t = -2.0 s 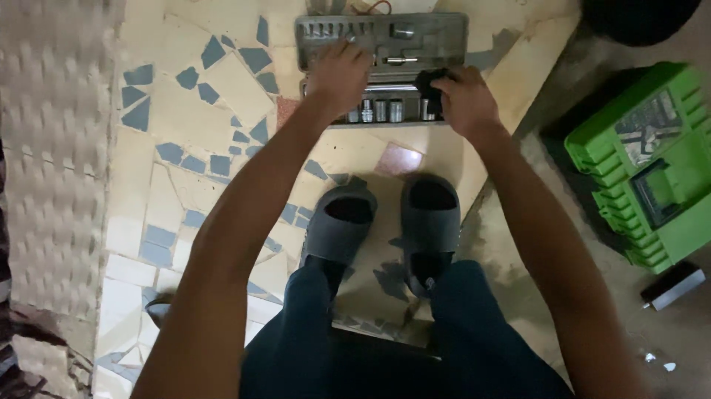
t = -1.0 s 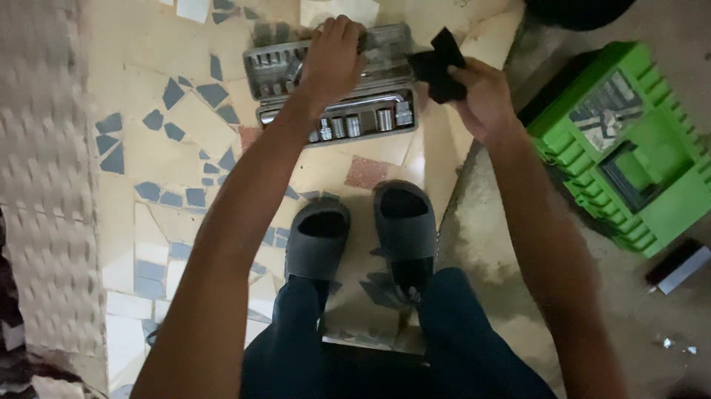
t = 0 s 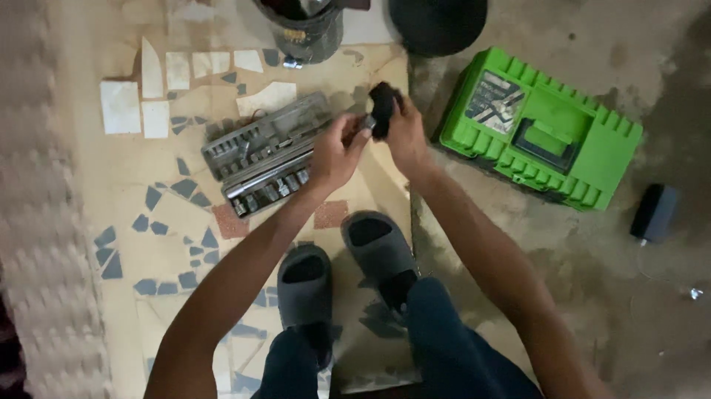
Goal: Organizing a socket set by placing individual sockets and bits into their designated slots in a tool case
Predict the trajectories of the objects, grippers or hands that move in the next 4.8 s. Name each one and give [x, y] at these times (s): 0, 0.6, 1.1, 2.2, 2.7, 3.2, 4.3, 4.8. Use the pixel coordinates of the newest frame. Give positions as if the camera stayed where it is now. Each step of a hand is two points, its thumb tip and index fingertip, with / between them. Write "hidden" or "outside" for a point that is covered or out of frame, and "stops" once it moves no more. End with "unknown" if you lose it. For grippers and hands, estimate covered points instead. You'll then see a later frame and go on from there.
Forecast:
black cloth: [382, 107] [354, 102] [334, 117] [323, 146] [377, 126] [385, 124] [378, 133] [378, 133]
chrome socket: [368, 122] [338, 118] hidden hidden [308, 147] [320, 152] [285, 186] [273, 196]
left hand: [366, 124]/[364, 112] [347, 126]/[333, 100] [325, 123]/[324, 116] [302, 155]/[300, 147] [297, 143]/[297, 145] [306, 141]/[306, 137] [281, 170]/[280, 171] [253, 163]/[251, 162]
right hand: [397, 99]/[384, 107] [353, 101]/[358, 110] [336, 113]/[330, 117] [310, 152]/[311, 148] [374, 130]/[377, 122] [329, 152]/[323, 126] [329, 181]/[320, 163] [329, 173]/[323, 155]

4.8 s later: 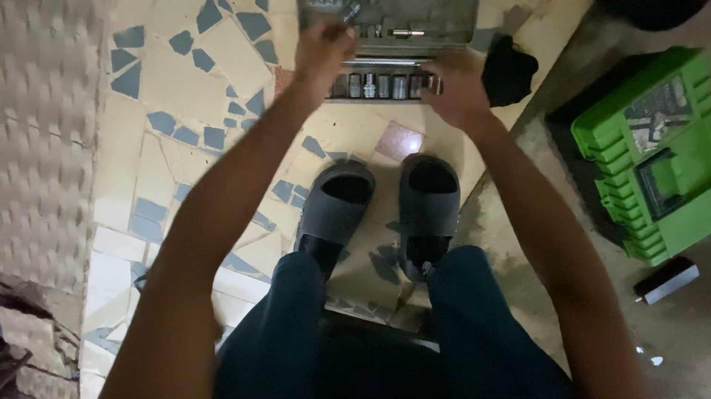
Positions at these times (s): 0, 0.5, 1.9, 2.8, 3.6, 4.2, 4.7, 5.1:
black cloth: [509, 72] [497, 64] [438, 30] [439, 28] [437, 52] [430, 53] [469, 58] [498, 56]
chrome socket: [351, 12] hidden [404, 31] [398, 29] hidden hidden [433, 61] [436, 56]
left hand: [352, 32]/[349, 31] [385, 29]/[381, 25] [404, 34]/[401, 18] [421, 36]/[424, 27] [393, 70]/[393, 44] [422, 70]/[414, 51] [448, 72]/[448, 47] [444, 72]/[431, 37]
right hand: [420, 90]/[423, 65] [480, 83]/[507, 50] [443, 34]/[441, 34] [440, 24]/[431, 24] [440, 38]/[435, 50] [425, 55]/[422, 50] [464, 49]/[459, 48] [496, 68]/[530, 48]

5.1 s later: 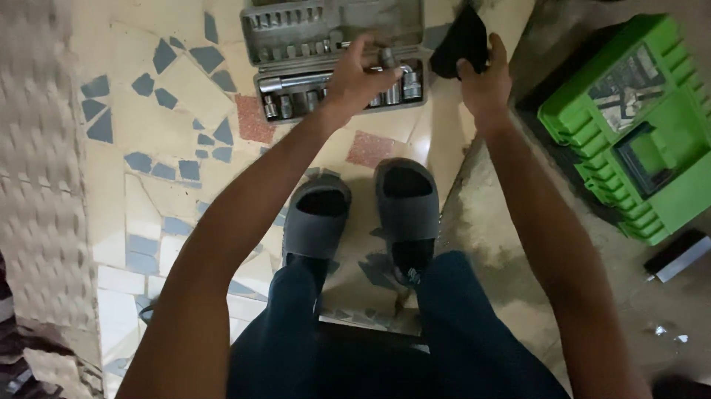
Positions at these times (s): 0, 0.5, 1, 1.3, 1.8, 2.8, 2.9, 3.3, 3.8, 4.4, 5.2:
chrome socket: [388, 58] [337, 53] [301, 79] [280, 68] [322, 94] [331, 100] [331, 100] [331, 100] [331, 100] [331, 100] hidden
chrome socket: hidden hidden [340, 95] [337, 95] [352, 84] [347, 83] [347, 84] [339, 89] [340, 90] [337, 90] [327, 98]
left hand: [401, 71]/[384, 39] [348, 63]/[341, 43] [318, 85]/[309, 70] [300, 73]/[291, 56] [334, 93]/[329, 84] [312, 88]/[318, 75] [306, 105]/[309, 79] [298, 102]/[303, 87] [310, 85]/[316, 87] [301, 102]/[311, 86] [289, 95]/[298, 90]
right hand: [462, 57]/[494, 31] [370, 85]/[364, 73] [346, 106]/[339, 79] [338, 102]/[341, 86] [355, 69]/[359, 67] [352, 66]/[354, 64] [350, 68]/[353, 66] [341, 73]/[345, 73] [342, 72]/[346, 73] [338, 74]/[343, 74] [330, 82]/[330, 81]

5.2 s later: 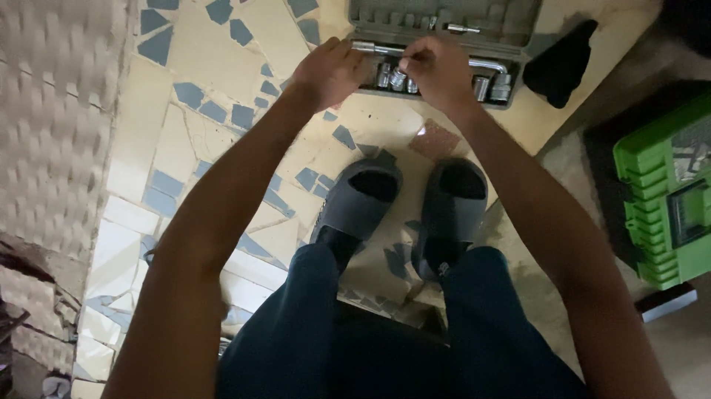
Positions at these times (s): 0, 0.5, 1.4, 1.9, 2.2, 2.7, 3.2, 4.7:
grey socket set case: [438, 42] [438, 42] [438, 42] [438, 42] [438, 42] [438, 42] [438, 42] [433, 24]
chrome socket: [398, 78] [391, 77] [398, 77] [397, 78] [388, 77] [353, 79] [348, 72] [348, 72]
left hand: [353, 63]/[365, 61] [361, 62]/[364, 56] [358, 78]/[366, 84] [361, 81]/[365, 88] [355, 76]/[351, 81] [343, 74]/[343, 75] [337, 58]/[340, 53] [400, 2]/[403, 0]
right hand: [404, 62]/[405, 60] [394, 59]/[401, 59] [403, 60]/[405, 60] [405, 64]/[405, 62] [393, 61]/[398, 60] [354, 62]/[353, 62] [371, 62]/[366, 46] unknown

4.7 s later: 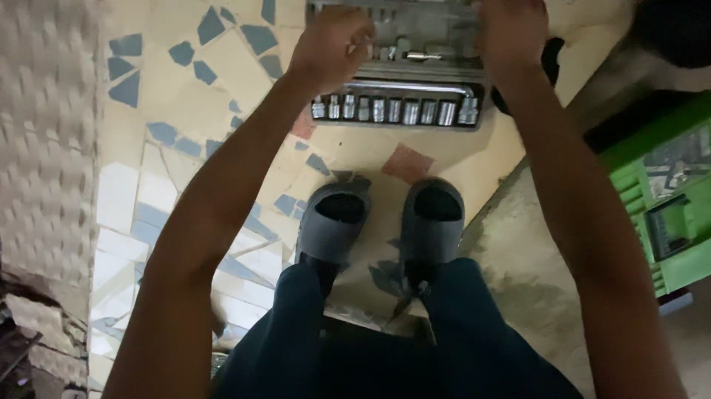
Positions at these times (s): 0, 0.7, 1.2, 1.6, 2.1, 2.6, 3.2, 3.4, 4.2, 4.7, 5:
grey socket set case: [398, 67] [405, 77] [405, 77] [405, 77] [405, 77] [405, 77] [405, 77] [402, 74] [400, 62] [407, 88] [399, 83]
small chrome socket: [391, 51] [377, 89] [370, 94] [374, 95] [377, 96] [373, 105] [368, 103] hidden hidden hidden hidden
left hand: [367, 38]/[370, 36] [353, 105]/[364, 86] [351, 108]/[360, 98] [348, 104]/[347, 106] [359, 108]/[354, 105] [358, 99]/[353, 94] [336, 79]/[329, 71] [310, 62]/[288, 35] [294, 32]/[301, 12] [337, 86]/[323, 76] [342, 84]/[350, 86]

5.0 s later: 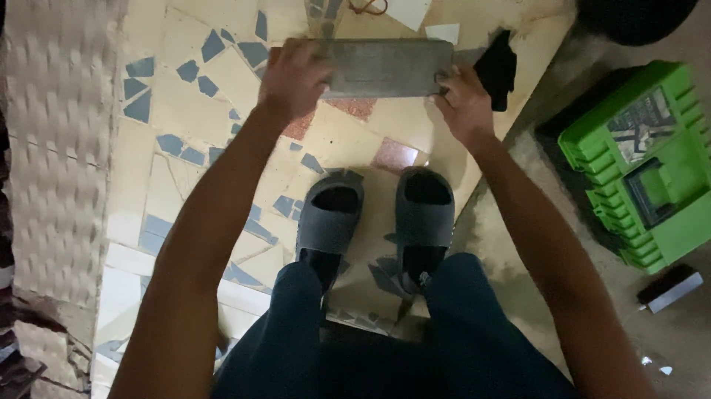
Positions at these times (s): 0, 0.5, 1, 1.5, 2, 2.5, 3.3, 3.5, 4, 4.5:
red rubber band: [370, 7] [370, 7] [370, 7] [383, 3] [421, 24] [465, 49] [462, 44] [461, 52] stops
left hand: [324, 83]/[331, 84] [367, 102]/[373, 53] [383, 84]/[375, 59] [383, 80]/[381, 15] [400, 101]/[419, 44] [406, 113]/[451, 42] [408, 107]/[443, 46] [406, 101]/[449, 53] [404, 105]/[449, 31] [403, 92]/[424, 43]
right hand: [435, 92]/[441, 78] [432, 86]/[442, 79] [398, 19]/[400, 5] [387, 17]/[390, 12] [465, 44]/[461, 41] [460, 58]/[453, 53] [459, 61]/[450, 55] [455, 77]/[447, 67] [449, 68]/[441, 58] [445, 68]/[444, 64]

